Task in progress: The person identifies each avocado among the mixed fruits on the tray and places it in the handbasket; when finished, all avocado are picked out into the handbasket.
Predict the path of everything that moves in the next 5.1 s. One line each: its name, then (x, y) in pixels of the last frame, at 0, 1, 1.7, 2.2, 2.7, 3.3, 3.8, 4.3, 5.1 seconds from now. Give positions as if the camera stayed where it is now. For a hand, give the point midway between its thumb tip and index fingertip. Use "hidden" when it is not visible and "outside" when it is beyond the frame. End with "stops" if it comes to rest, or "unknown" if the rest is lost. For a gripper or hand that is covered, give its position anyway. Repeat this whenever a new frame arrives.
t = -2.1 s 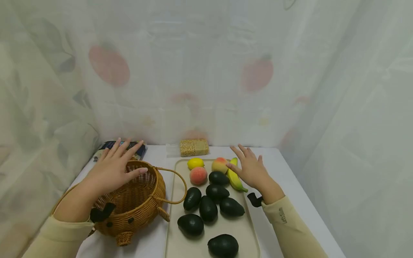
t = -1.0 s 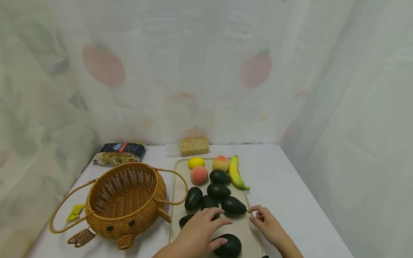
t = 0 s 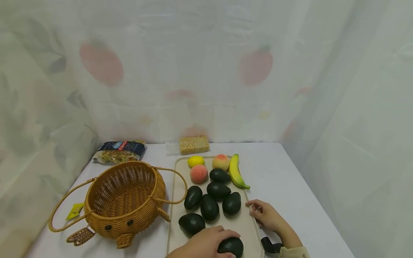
dark green avocado: (230, 248) (161, 190) (119, 187) (123, 194) (126, 201) hidden hidden (118, 213) (118, 213)
left hand: (233, 249) (164, 183) (119, 182) (125, 191) (126, 198) (131, 191) (150, 180) (188, 201) (203, 231)

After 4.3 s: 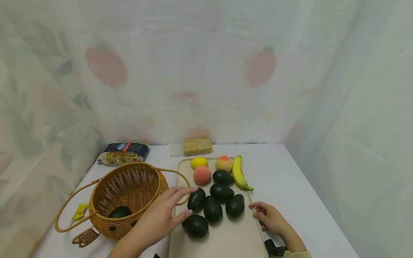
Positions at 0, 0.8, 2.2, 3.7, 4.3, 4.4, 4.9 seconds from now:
dark green avocado: (195, 226) (198, 226) (184, 213) (126, 192) (126, 196) (126, 196) (144, 205)
left hand: (191, 203) (206, 233) (192, 220) (129, 191) (127, 197) (128, 197) (135, 184)

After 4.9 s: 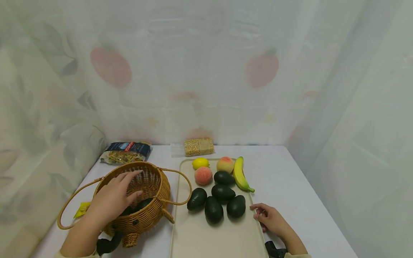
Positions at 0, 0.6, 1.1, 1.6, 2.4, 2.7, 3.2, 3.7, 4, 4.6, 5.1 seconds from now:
dark green avocado: (214, 210) (214, 210) (214, 210) (216, 210) (218, 216) (218, 215) (220, 218) (213, 202) (199, 189) (158, 171) (132, 175)
left hand: (137, 184) (179, 186) (215, 202) (221, 216) (220, 224) (220, 223) (222, 224) (218, 208) (205, 194) (164, 173) (136, 171)

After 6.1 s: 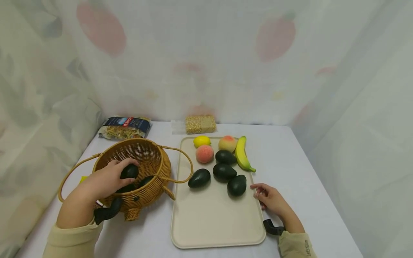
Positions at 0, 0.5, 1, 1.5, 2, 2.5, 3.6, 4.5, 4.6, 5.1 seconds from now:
dark green avocado: (129, 173) (143, 173) (137, 171) stops
dark green avocado: (199, 178) (199, 178) (199, 178) (199, 178) (199, 178) (203, 180) (212, 187) (177, 160) (170, 157) (141, 156)
left hand: (131, 173) (131, 177) (140, 163) (191, 178) (208, 186) (206, 184) (213, 193) (181, 163) (174, 160) (145, 153)

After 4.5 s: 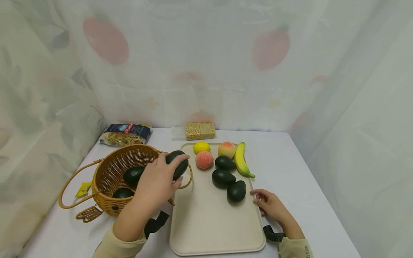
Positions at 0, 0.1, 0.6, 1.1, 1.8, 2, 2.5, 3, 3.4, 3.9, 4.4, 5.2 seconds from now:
dark green avocado: (176, 164) (169, 162) (141, 161) (122, 162) (130, 179) (130, 183) (126, 183) (122, 184) stops
left hand: (181, 168) (174, 165) (145, 158) (126, 159) (128, 179) (127, 182) (132, 178) (169, 177) (202, 189) (235, 199) (240, 194) (238, 198)

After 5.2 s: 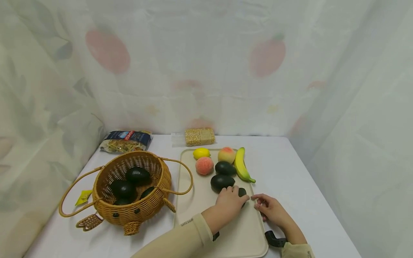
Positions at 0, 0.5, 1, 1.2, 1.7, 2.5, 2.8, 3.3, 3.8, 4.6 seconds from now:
dark green avocado: (239, 198) (239, 201) (232, 185) (222, 184) (186, 169) (124, 177) (122, 182) (126, 187) (133, 187) (135, 190)
left hand: (239, 203) (241, 208) (237, 192) (227, 189) (191, 172) (127, 173) (122, 179) (124, 186) (124, 185) (187, 177)

